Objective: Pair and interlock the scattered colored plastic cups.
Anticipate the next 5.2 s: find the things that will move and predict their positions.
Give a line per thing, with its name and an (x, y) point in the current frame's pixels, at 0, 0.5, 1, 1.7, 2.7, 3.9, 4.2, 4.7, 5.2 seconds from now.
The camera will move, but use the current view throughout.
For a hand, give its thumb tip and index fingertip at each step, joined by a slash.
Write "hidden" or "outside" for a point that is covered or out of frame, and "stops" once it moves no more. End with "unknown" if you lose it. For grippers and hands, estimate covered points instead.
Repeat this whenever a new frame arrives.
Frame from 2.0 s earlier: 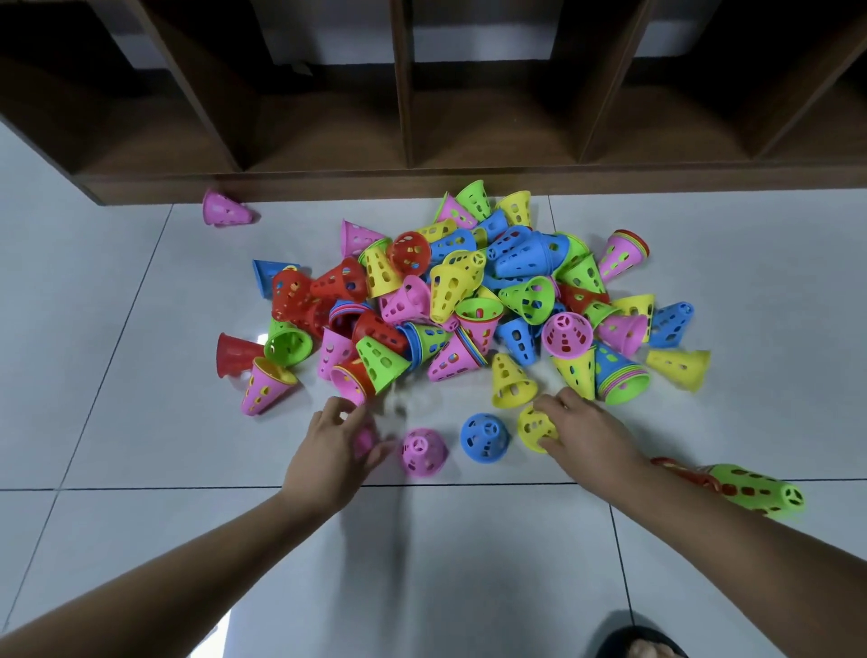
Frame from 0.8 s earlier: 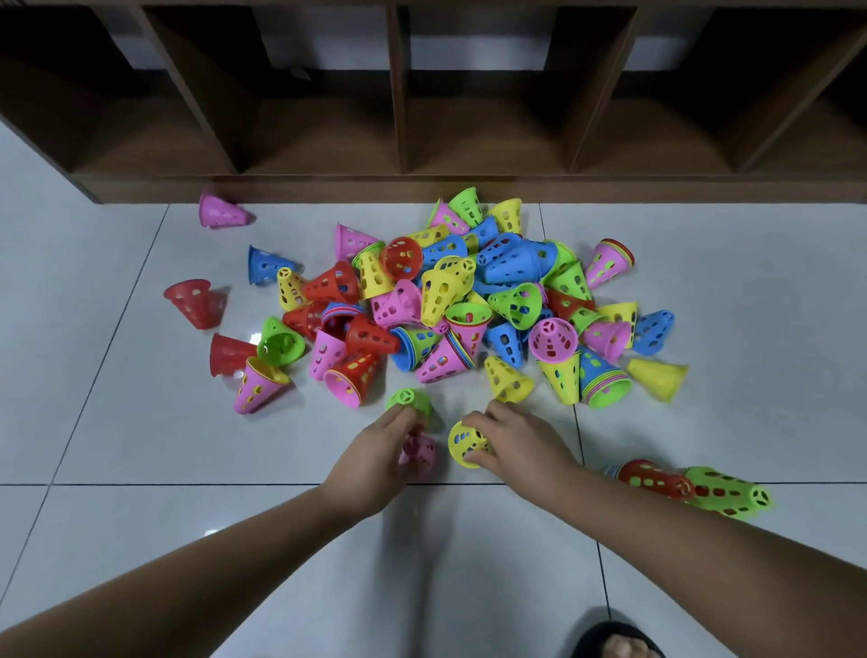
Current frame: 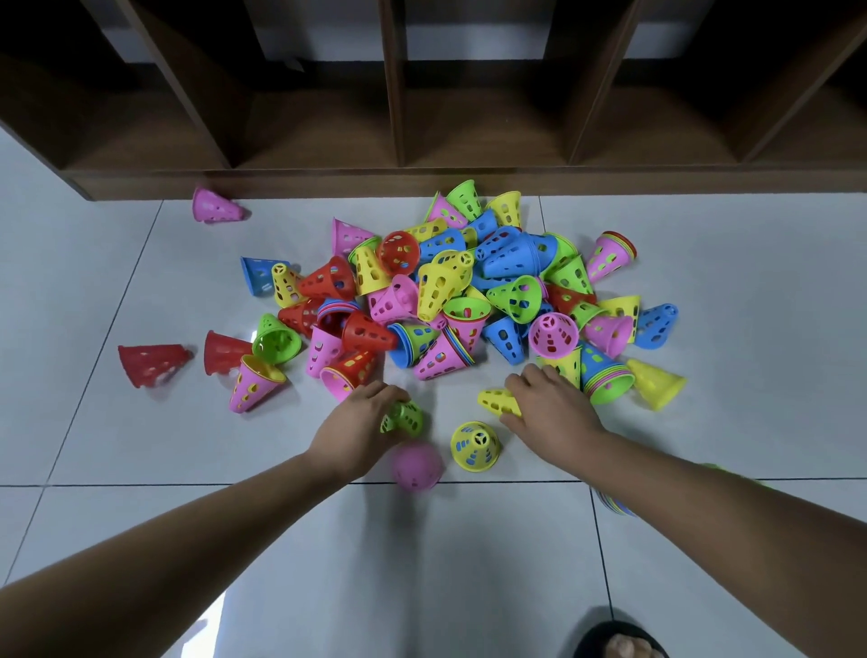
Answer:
green perforated cup: (402, 419) (409, 430) (419, 467) (411, 464) (411, 464) hidden hidden hidden hidden
yellow perforated cup: (499, 402) (513, 389) (474, 454) (475, 451) (475, 451) hidden hidden hidden hidden
red perforated cup: (356, 368) (356, 368) (356, 368) (350, 373) (348, 369) (410, 464) stops
yellow perforated cup: hidden hidden hidden hidden (294, 451) (294, 451) (294, 451) (302, 445) (338, 421)
pink perforated cup: (553, 335) (553, 335) (553, 335) (544, 336) (538, 337) (477, 458) stops
red perforated cup: hidden hidden hidden hidden hidden (542, 337) (536, 338) (527, 339) (517, 351)
left hand: (411, 435)/(405, 399) (417, 440)/(410, 404) (426, 485)/(430, 449) (357, 398)/(340, 369) (366, 388)/(355, 345) (424, 490)/(414, 442) (359, 473)/(356, 426) (325, 460)/(324, 425) (352, 435)/(349, 403)
right hand: (504, 418)/(515, 391) (501, 409)/(516, 384) (479, 472)/(486, 444) (543, 350)/(549, 310) (540, 344)/(541, 321) (509, 455)/(485, 422) (530, 369)/(520, 350) (534, 354)/(533, 332) (522, 380)/(523, 340)

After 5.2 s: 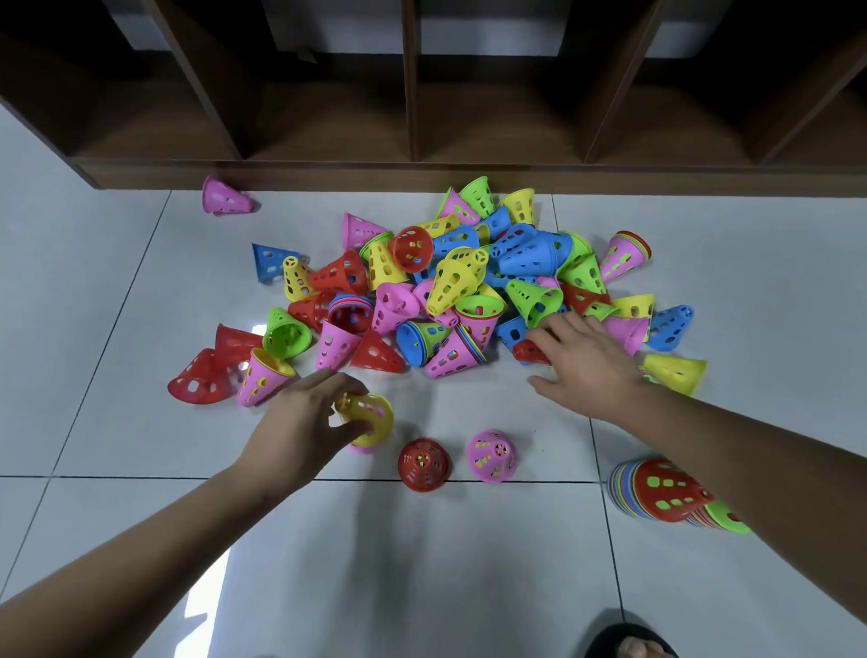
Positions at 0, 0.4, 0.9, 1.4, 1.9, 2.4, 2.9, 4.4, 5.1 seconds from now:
yellow perforated cup: (366, 417) (429, 437) (427, 470) (420, 458) (421, 459) (421, 459) hidden hidden hidden
pink perforated cup: (363, 445) (363, 445) (363, 445) (371, 441) (377, 438) (408, 415) (433, 467) (419, 463) (419, 463)
red perforated cup: (531, 350) (531, 342) (503, 422) (488, 440) (491, 438) (491, 438) (491, 438) hidden hidden
yellow perforated cup: (574, 377) (574, 377) (574, 377) (574, 377) (569, 380) (546, 422) (536, 388) (486, 442) (486, 442)
red perforated cup: hidden hidden hidden hidden hidden hidden hidden (543, 412) (546, 392)
left hand: (365, 432)/(362, 399) (428, 454)/(426, 416) (433, 473)/(439, 447) (433, 453)/(427, 422) (383, 447)/(381, 418) (399, 416)/(392, 385) (427, 472)/(433, 436) (360, 397)/(370, 355) (347, 413)/(360, 367)
right hand: (536, 379)/(537, 339) (536, 358)/(538, 329) (502, 425)/(508, 401) (497, 453)/(492, 425) (588, 396)/(584, 363) (557, 397)/(558, 401) (558, 372)/(553, 376) (564, 456)/(555, 410) (532, 414)/(543, 382)

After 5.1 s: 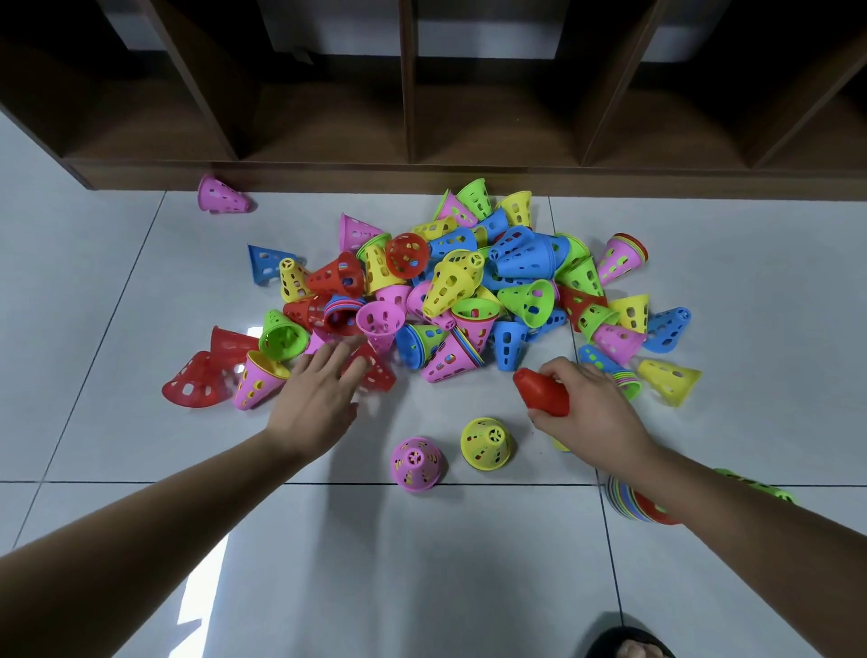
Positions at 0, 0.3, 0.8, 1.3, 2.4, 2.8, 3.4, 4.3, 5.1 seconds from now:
red perforated cup: (545, 395) (523, 411) (499, 419) (490, 445) (490, 448) (490, 448) (490, 448) hidden hidden
red perforated cup: (536, 387) (535, 381) (502, 377) stops
yellow perforated cup: (561, 444) (561, 444) (561, 444) hidden (534, 421) (537, 399) (515, 409) (492, 455) (492, 455)
red perforated cup: (375, 369) (384, 377) (378, 390) (423, 459) (418, 462) (418, 462) (418, 462) hidden hidden
pink perforated cup: (318, 343) (318, 343) (318, 343) (318, 343) (318, 343) (334, 384) (364, 409) (415, 465) (415, 465)
pink perforated cup: (256, 384) (256, 384) (256, 384) (256, 384) (256, 384) (256, 384) (256, 384) (256, 384) (283, 397)
yellow perforated cup: (268, 364) (268, 364) (268, 364) (268, 364) (268, 364) (268, 364) (268, 364) (268, 364) (300, 387)
left hand: (345, 416)/(358, 369) (354, 396)/(396, 358) (375, 410)/(380, 371) (440, 473)/(436, 423) (419, 446)/(411, 410) (335, 417)/(324, 356) (370, 436)/(362, 395) (415, 448)/(407, 415) (310, 409)/(284, 369)
right hand: (531, 417)/(542, 385) (516, 406)/(531, 367) (490, 430)/(510, 389) (486, 466)/(495, 422) (525, 440)/(539, 414) (528, 419)/(533, 395) (507, 418)/(520, 370) (530, 458)/(518, 427) (524, 427)/(535, 429)

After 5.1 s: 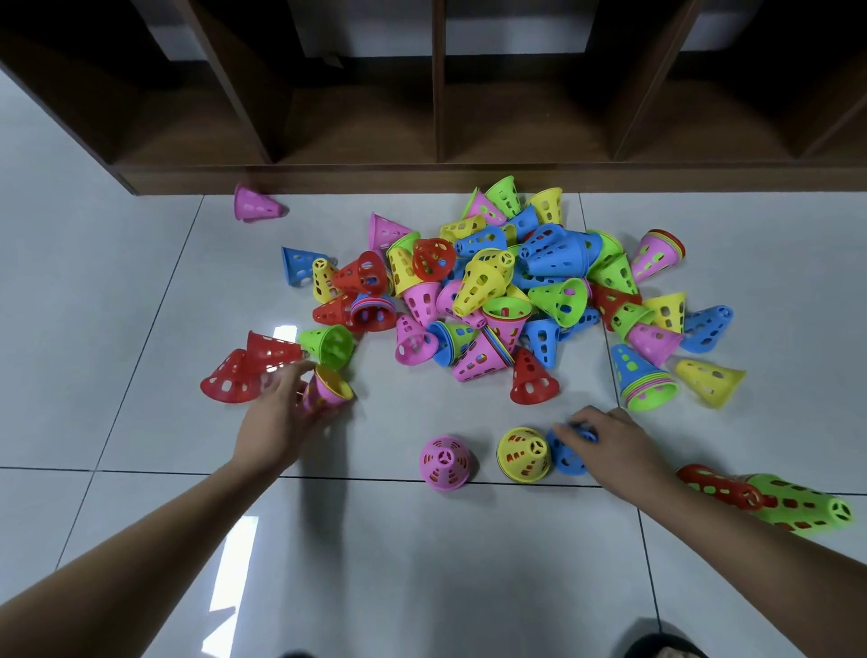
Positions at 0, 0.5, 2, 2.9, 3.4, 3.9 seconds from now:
blue perforated cup: (570, 448) (582, 412) (526, 455) (526, 455) hidden hidden
pink perforated cup: (320, 393) (375, 405) (451, 473) (451, 473) hidden hidden
yellow perforated cup: (335, 384) (402, 408) (392, 410) (442, 442) (445, 469) (447, 469)
blue-topped stack of cups: (641, 379) (641, 379) (633, 368) (556, 395) (534, 443) (529, 456)
left hand: (343, 406)/(318, 367) (374, 423)/(368, 391) (399, 423)/(384, 371) (449, 458)/(438, 424) (448, 492)/(448, 448) (425, 438)/(419, 403)
right hand: (556, 427)/(567, 429) (593, 407)/(591, 400) (612, 380)/(658, 359) (535, 427)/(554, 399) (513, 478)/(537, 427) (572, 470)/(538, 416)

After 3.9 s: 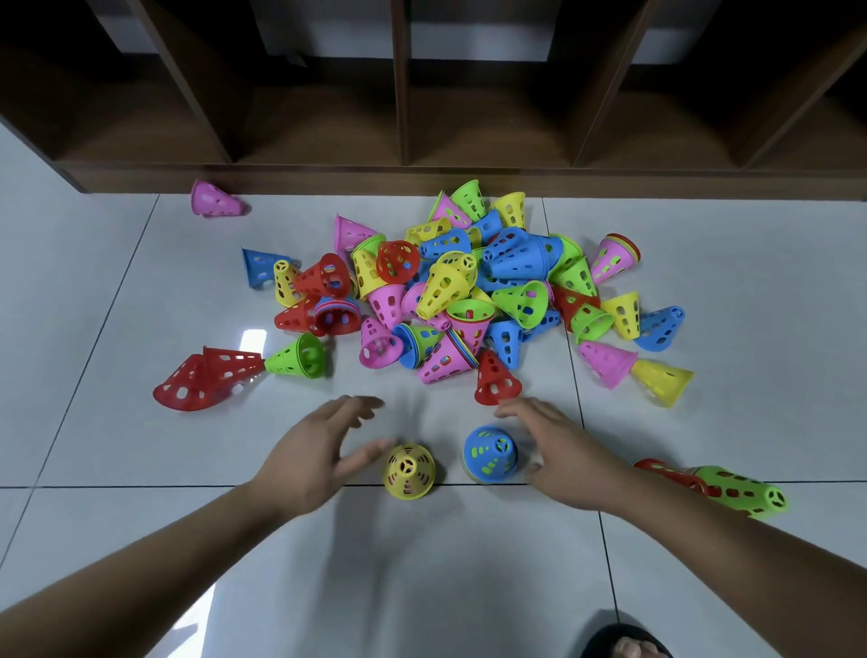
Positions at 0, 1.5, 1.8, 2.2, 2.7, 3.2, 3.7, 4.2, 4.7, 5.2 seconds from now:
red perforated cup: (496, 380) (541, 397) (511, 427) (490, 454) (472, 437) (472, 438) (472, 438) (472, 438) hidden hidden
green perforated cup: (294, 357) (352, 403) (371, 427) (408, 471) (399, 457) (400, 461) (400, 461) (400, 461) hidden hidden
green perforated cup: (312, 355) (388, 398) (432, 420) (432, 420) (432, 420) (422, 408) (414, 397) (402, 422) (400, 460) (397, 461)
blue perforated cup: (504, 341) (504, 341) (504, 341) (504, 341) (504, 341) (507, 342) (523, 374) (505, 385) (473, 433) (455, 431)
left hand: (387, 441)/(382, 406) (359, 425)/(353, 385) (375, 451)/(378, 408) (405, 495)/(418, 446) (420, 461)/(407, 423) (421, 419)/(434, 387) (408, 404)/(410, 375) (391, 426)/(396, 393) (399, 472)/(411, 441) (311, 406)/(308, 383)
right hand: (534, 468)/(500, 416) (528, 394)/(545, 349) (509, 427)/(526, 394) (493, 467)/(498, 436) (477, 425)/(481, 407) (519, 359)/(508, 311) (531, 375)/(536, 374) (530, 377)/(536, 389) (504, 421)/(503, 432) (512, 374)/(497, 373)

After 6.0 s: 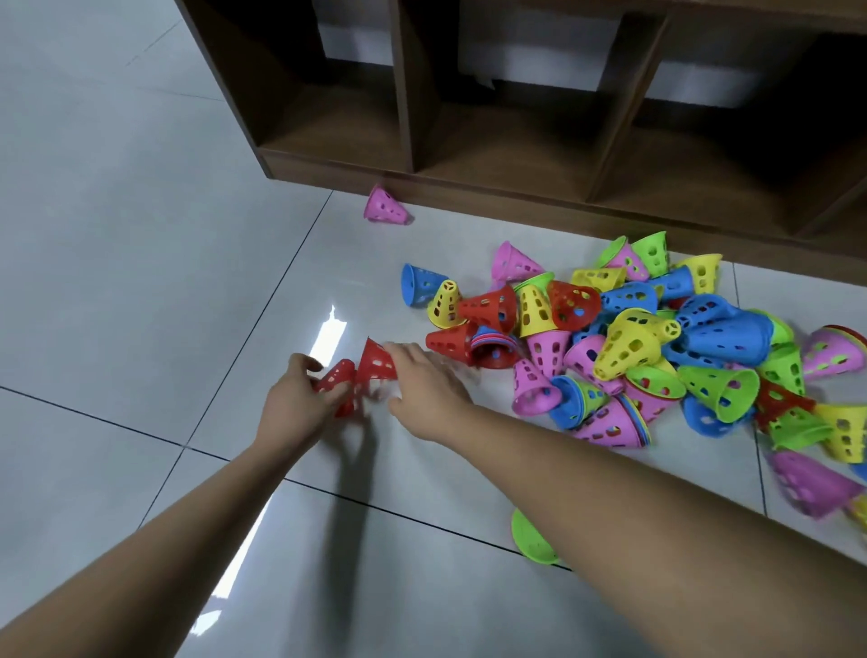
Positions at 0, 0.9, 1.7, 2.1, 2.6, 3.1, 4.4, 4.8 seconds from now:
red perforated cup: (337, 385) (472, 387) (555, 534) (551, 522) (551, 522) (551, 522) hidden hidden
red perforated cup: (378, 362) (551, 391) (627, 528) (627, 525) (627, 525) (627, 525) hidden hidden
pink perforated cup: (534, 391) (534, 391) (534, 391) (534, 391) (529, 404) (484, 448) (563, 517) (563, 517)
green perforated cup: (722, 391) (722, 391) (722, 391) (722, 391) (714, 395) (736, 419) (626, 523) (626, 523)
green and blue stack of cups: (576, 400) (576, 400) (576, 400) (576, 400) (576, 400) (576, 400) (576, 400) (564, 414)
pink perforated cup: (811, 483) (811, 483) (811, 483) (811, 483) (811, 483) (811, 483) (811, 483) (782, 481)
left hand: (349, 381)/(322, 373) (493, 398)/(474, 355) (567, 567)/(570, 519) (608, 524)/(584, 475) (555, 415)/(540, 397) (517, 439)/(492, 414) (597, 457)/(598, 429) (574, 439)/(571, 400)
right hand: (398, 393)/(389, 348) (538, 415)/(563, 375) (632, 546)/(637, 508) (696, 476)/(694, 451) (711, 425)/(733, 382) (725, 456)/(762, 408) (716, 529)/(691, 474) (764, 495)/(773, 472)

